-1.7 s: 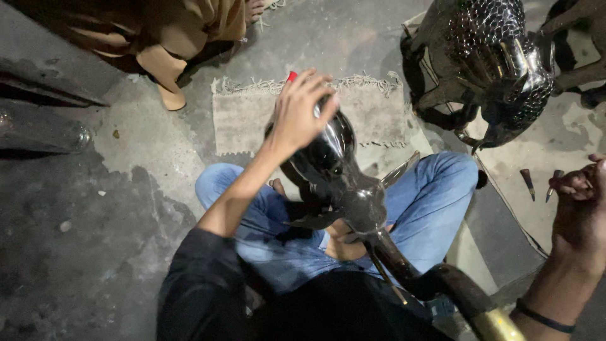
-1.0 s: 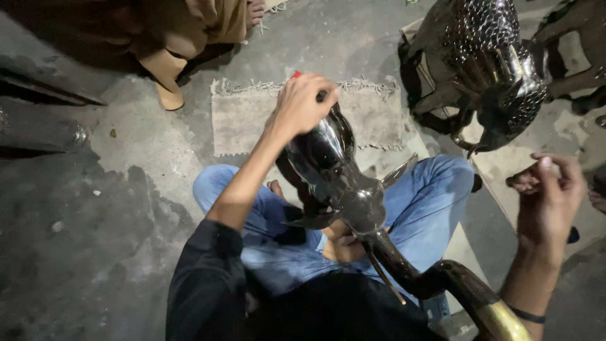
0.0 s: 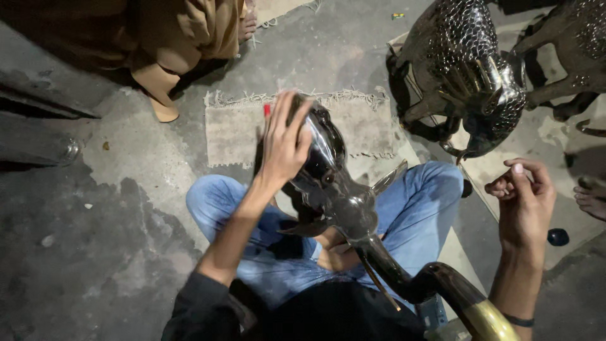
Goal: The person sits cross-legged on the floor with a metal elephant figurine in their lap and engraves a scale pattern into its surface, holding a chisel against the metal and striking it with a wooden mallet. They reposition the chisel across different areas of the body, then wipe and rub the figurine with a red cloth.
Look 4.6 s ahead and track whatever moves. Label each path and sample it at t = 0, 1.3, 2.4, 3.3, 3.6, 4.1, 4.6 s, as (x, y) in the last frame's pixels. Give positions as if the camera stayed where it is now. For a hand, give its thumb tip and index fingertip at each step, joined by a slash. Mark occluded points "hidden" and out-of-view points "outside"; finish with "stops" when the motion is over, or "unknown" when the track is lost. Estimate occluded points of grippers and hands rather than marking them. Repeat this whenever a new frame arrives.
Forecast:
smooth dark metal elephant figurine: (324, 170) (325, 182) (319, 171) (324, 182) (321, 176) (327, 181) (329, 182)
left hand: (308, 127)/(307, 103) (355, 155)/(337, 155) (370, 230)/(390, 191) (323, 108)/(325, 102) (347, 187)/(349, 166) (330, 110)/(327, 116) (273, 111)/(292, 102)
right hand: (516, 167)/(509, 168) (466, 164)/(463, 165) (437, 177)/(434, 177) (441, 179)/(438, 177) (440, 174)/(438, 173) (444, 182)/(443, 181) (389, 122)/(386, 115)

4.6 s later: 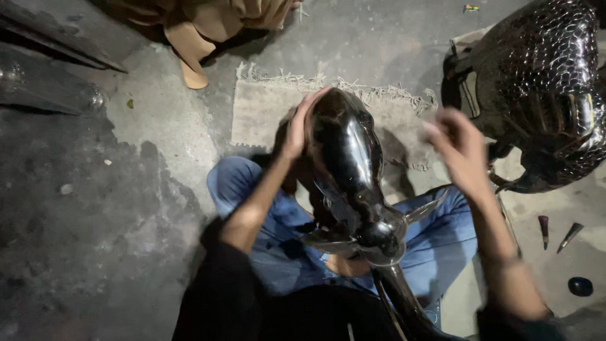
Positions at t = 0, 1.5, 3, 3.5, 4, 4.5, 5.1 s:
black metal divider compass: hidden hidden hidden hidden (466, 17) (443, 99) (440, 160)
left hand: (307, 95)/(329, 87) (361, 182)/(358, 148) (388, 258)/(402, 220) (409, 212)/(415, 181) (407, 215)/(411, 190) (406, 188)/(412, 162) (431, 146)/(441, 110)
right hand: (430, 131)/(429, 122) (366, 170)/(363, 122) (407, 192)/(408, 171) (440, 142)/(445, 128) (455, 33)/(462, 19) (436, 117)/(436, 95) (427, 162)/(428, 157)

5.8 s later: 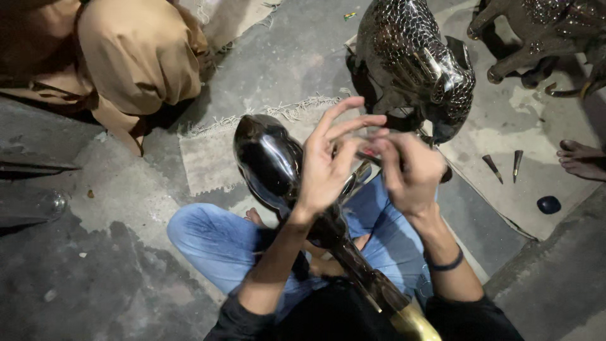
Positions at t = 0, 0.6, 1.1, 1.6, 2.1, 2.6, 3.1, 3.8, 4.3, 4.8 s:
smooth dark metal elephant figurine: (289, 187) (289, 187) (288, 188) (272, 192) (265, 192) (266, 196) (266, 196) stops
black metal divider compass: (381, 144) (384, 186) (505, 118) (500, 106) (498, 108) (498, 111) (496, 116) (482, 110) (472, 104) (466, 108)
left hand: (359, 132)/(362, 95) (365, 175)/(353, 109) (315, 170)/(311, 139) (280, 184)/(278, 168) (266, 191)/(262, 177) (268, 192)/(264, 179) (269, 191)/(266, 179) (272, 190)/(270, 179) (276, 192)/(274, 181) (277, 193)/(276, 183)
right hand: (377, 141)/(381, 139) (363, 183)/(372, 143) (475, 123)/(502, 104) (482, 113)/(491, 91) (479, 114)/(483, 97) (489, 116)/(487, 98) (489, 123)/(486, 103) (485, 116)/(468, 90) (490, 113)/(467, 95) (482, 115)/(468, 97)

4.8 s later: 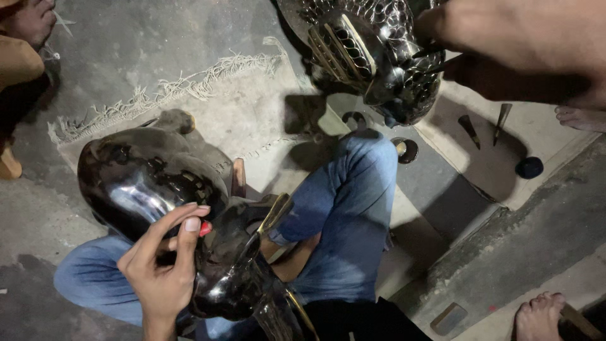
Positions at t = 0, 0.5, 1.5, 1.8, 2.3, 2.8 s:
black metal divider compass: (438, 60) (440, 61) (449, 56) (449, 58) (448, 59) (450, 53)
right hand: (459, 71)/(442, 41) (449, 60)/(433, 40) (457, 72)/(427, 42) (457, 72)/(431, 39) (459, 69)/(438, 43) (477, 65)/(444, 28)

